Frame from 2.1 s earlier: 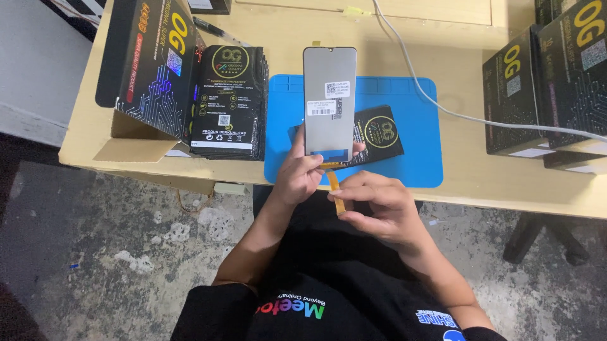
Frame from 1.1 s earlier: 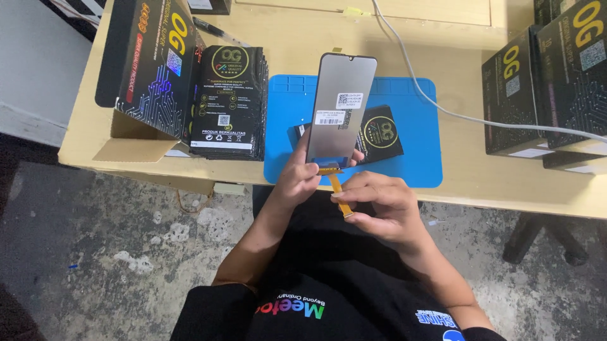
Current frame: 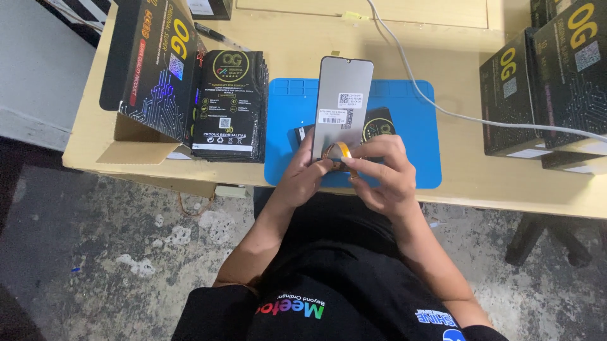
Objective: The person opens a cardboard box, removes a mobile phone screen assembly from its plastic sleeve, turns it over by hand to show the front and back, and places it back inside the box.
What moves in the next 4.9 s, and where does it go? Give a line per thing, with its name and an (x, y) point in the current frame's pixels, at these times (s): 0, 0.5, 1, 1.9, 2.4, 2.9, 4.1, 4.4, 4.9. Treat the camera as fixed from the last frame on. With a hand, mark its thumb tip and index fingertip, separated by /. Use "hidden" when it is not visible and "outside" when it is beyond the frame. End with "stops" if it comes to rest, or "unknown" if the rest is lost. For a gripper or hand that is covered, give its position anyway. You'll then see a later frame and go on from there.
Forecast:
phone screen assembly: (341, 114) (341, 113) (338, 112) (337, 112) (327, 107) (319, 105) (323, 103) (327, 111) (326, 108)
left hand: (332, 163)/(336, 121) (333, 164)/(338, 120) (335, 169)/(332, 117) (336, 176)/(331, 120) (310, 160)/(321, 114) (316, 167)/(311, 115) (325, 154)/(316, 113) (335, 151)/(326, 113) (336, 150)/(328, 117)
right hand: (348, 176)/(344, 162) (349, 176)/(345, 163) (349, 181)/(344, 170) (346, 174)/(345, 168) (355, 185)/(345, 183) (340, 204)/(335, 180) (344, 171)/(345, 146) (324, 171)/(361, 109) (327, 170)/(363, 112)

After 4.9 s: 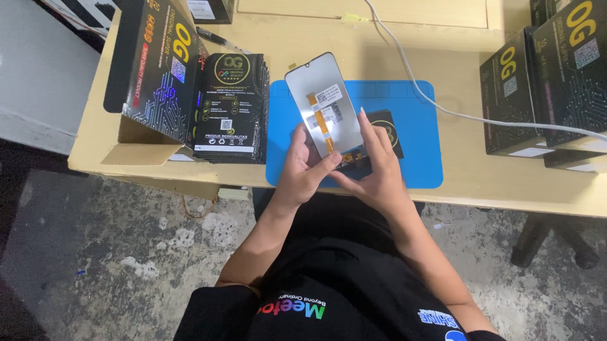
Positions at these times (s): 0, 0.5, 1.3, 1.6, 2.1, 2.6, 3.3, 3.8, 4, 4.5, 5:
phone screen assembly: (326, 109) (328, 108) (329, 110) (329, 111) (329, 117) (333, 122) (349, 135) (360, 146) (364, 149) (371, 156) (375, 158)
left hand: (337, 150)/(328, 118) (337, 153)/(328, 116) (338, 159)/(322, 109) (337, 161)/(323, 111) (338, 165)/(332, 115) (334, 171)/(334, 119) (337, 178)/(347, 119) (346, 186)/(356, 126) (342, 186)/(352, 132) (346, 189)/(360, 141) (342, 190)/(364, 138)
right hand: (328, 171)/(363, 112) (337, 168)/(364, 121) (360, 162)/(359, 141) (364, 163)/(354, 148) (358, 172)/(343, 168) (358, 177)/(342, 176) (366, 176)/(349, 179) (373, 173)/(357, 181) (378, 173)/(364, 180) (390, 170)/(379, 178) (405, 164)/(397, 168)

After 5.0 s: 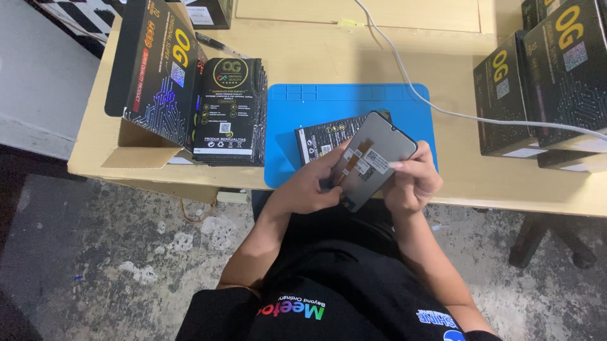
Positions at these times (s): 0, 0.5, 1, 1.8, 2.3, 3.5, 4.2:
phone screen assembly: (372, 159) (374, 162) (373, 159) (374, 162) (374, 164) (366, 146) (345, 127)
left hand: (340, 191)/(360, 140) (346, 197)/(361, 142) (343, 194)/(360, 139) (343, 191)/(365, 132) (343, 196)/(363, 142) (345, 187)/(354, 135) (346, 172)/(338, 119)
right hand: (401, 165)/(394, 169) (417, 156)/(414, 156) (423, 150)/(415, 150) (428, 153)/(401, 134) (430, 156)/(399, 126) (401, 141)/(411, 114) (370, 141)/(375, 110)

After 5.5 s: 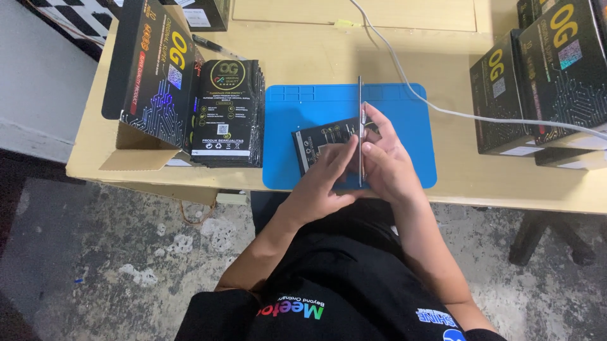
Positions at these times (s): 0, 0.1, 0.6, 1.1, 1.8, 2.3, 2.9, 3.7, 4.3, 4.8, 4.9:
phone screen assembly: (361, 131) (362, 131) (361, 132) (357, 132) (349, 136) (342, 146) (337, 153) (328, 171) (327, 177) (331, 172) (332, 172)
left hand: (362, 191)/(355, 136) (365, 190)/(362, 141) (364, 187)/(376, 162) (363, 191)/(372, 179) (356, 191)/(362, 187) (353, 186)/(358, 179) (340, 176)/(350, 171) (307, 166)/(316, 161) (298, 168)/(303, 152) (317, 175)/(321, 171) (319, 176)/(324, 170)
right hand: (362, 146)/(365, 105) (363, 142)/(362, 104) (368, 144)/(361, 111) (360, 148)/(359, 108) (354, 154)/(358, 111) (350, 168)/(349, 117) (344, 174)/(346, 119) (335, 191)/(325, 130) stops

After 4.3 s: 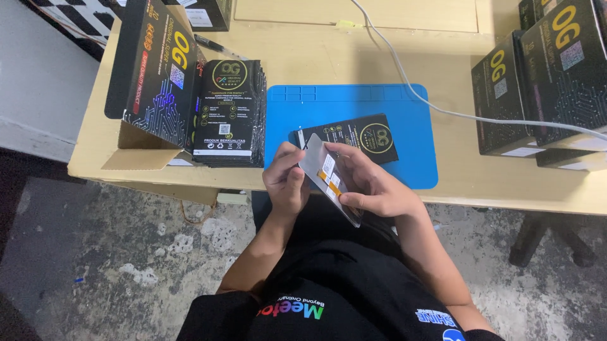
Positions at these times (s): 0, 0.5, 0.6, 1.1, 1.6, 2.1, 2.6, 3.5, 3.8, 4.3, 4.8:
phone screen assembly: (329, 178) (333, 173) (334, 173) (339, 165) (355, 150) (387, 137) (398, 139) (390, 130) (358, 110) (372, 121) (378, 126)
left hand: (300, 169)/(306, 153) (319, 176)/(323, 172) (322, 177)/(326, 171) (345, 193)/(349, 188) (365, 207)/(373, 210) (355, 193)/(362, 191) (352, 184)/(356, 175) (340, 166)/(343, 163) (322, 154)/(318, 150) (330, 156)/(328, 151) (348, 174)/(340, 159)
right hand: (338, 195)/(325, 135) (341, 193)/(327, 132) (340, 194)/(328, 131) (345, 189)/(338, 126) (356, 176)/(361, 117) (367, 165)/(378, 114) (377, 148)/(378, 136) (401, 154)/(382, 116) (384, 154)/(375, 123) (380, 151)/(377, 135) (368, 163)/(368, 142)

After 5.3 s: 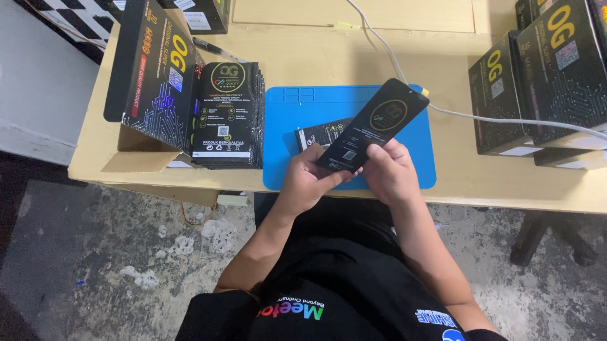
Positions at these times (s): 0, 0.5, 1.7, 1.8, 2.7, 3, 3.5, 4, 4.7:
phone screen assembly: (374, 127) (368, 123) (370, 126) (371, 126) (381, 139) (403, 158) (427, 152) (463, 166) (438, 146)
black printed plastic sleeve: (329, 134) (329, 134) (329, 134) (329, 134) (329, 134) (329, 134) (354, 142) (349, 148) (353, 156)
left hand: (352, 175)/(337, 168) (350, 172)/(338, 163) (353, 174)/(339, 164) (350, 172)/(339, 164) (349, 180)/(338, 168) (355, 196)/(352, 164) (351, 173)/(342, 126) (349, 180)/(341, 121) (341, 188)/(354, 130)
right hand: (370, 152)/(361, 147) (393, 141)/(356, 136) (376, 148)/(355, 135) (378, 142)/(356, 131) (375, 159)/(371, 143) (399, 178)/(402, 167) (415, 169)/(427, 153) (443, 178)/(462, 166) (424, 164)/(442, 149)

